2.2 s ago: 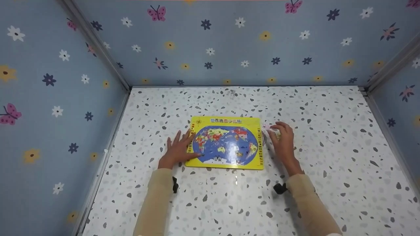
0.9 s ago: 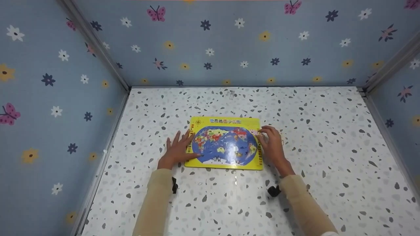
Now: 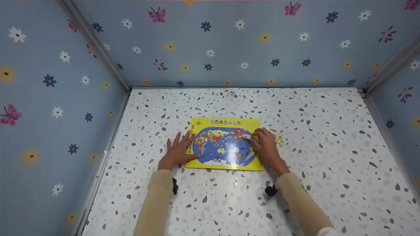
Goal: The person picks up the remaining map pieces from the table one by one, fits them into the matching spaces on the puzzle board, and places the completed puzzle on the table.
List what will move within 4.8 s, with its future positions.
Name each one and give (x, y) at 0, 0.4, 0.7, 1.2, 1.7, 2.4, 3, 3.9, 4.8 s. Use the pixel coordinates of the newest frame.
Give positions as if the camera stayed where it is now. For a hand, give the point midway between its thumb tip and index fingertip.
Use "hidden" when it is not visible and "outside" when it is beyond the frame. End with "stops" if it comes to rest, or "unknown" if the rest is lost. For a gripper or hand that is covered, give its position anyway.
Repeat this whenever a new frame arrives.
right hand: (246, 134) (244, 135) (243, 136) (242, 136) (242, 135) (241, 135) (241, 135) (248, 135) (262, 134)

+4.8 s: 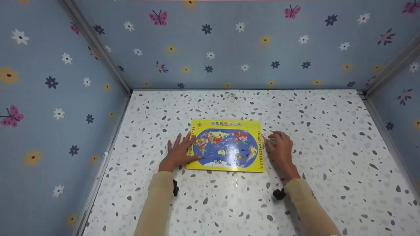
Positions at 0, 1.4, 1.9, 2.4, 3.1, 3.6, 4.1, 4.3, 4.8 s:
small narrow map puzzle piece: hidden (272, 138) (272, 137) (271, 138) (266, 139) (263, 139) (259, 141) (256, 141) (249, 142)
right hand: (262, 136) (268, 136) (269, 137) (269, 137) (266, 137) (261, 138) (256, 138) (254, 139) (247, 139)

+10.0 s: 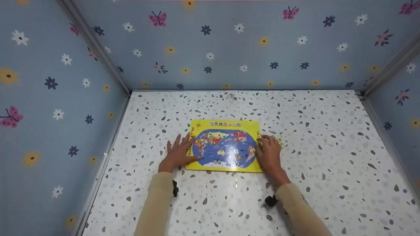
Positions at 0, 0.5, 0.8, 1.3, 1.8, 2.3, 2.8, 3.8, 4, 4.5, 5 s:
small pale pink map puzzle piece: hidden hidden hidden hidden hidden (264, 139) (260, 141) (254, 144) (253, 146) stops
right hand: (252, 139) (257, 137) (260, 136) (260, 136) (261, 137) (262, 138) (259, 139) (252, 143) (251, 144) (249, 145) (248, 146)

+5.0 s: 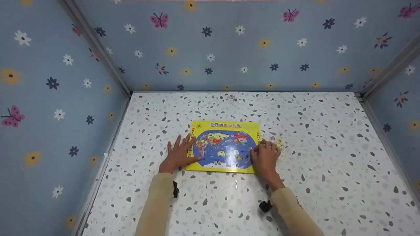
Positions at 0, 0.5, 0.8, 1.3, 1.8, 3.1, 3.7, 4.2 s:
right hand: (248, 147) (247, 149) (247, 149) (247, 150) (247, 151) (249, 150) (259, 144) (266, 141)

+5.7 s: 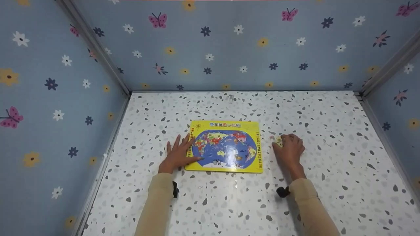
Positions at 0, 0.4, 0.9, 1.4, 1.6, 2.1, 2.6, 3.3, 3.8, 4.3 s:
yellow-green map puzzle piece: (279, 141) (279, 141) (278, 141) (277, 140) (275, 140) (270, 141) (265, 142) (261, 145) (257, 148) (254, 151)
right hand: (273, 136) (273, 136) (273, 135) (269, 136) (268, 136) (264, 138) (260, 139) (255, 141) (251, 145) (249, 147)

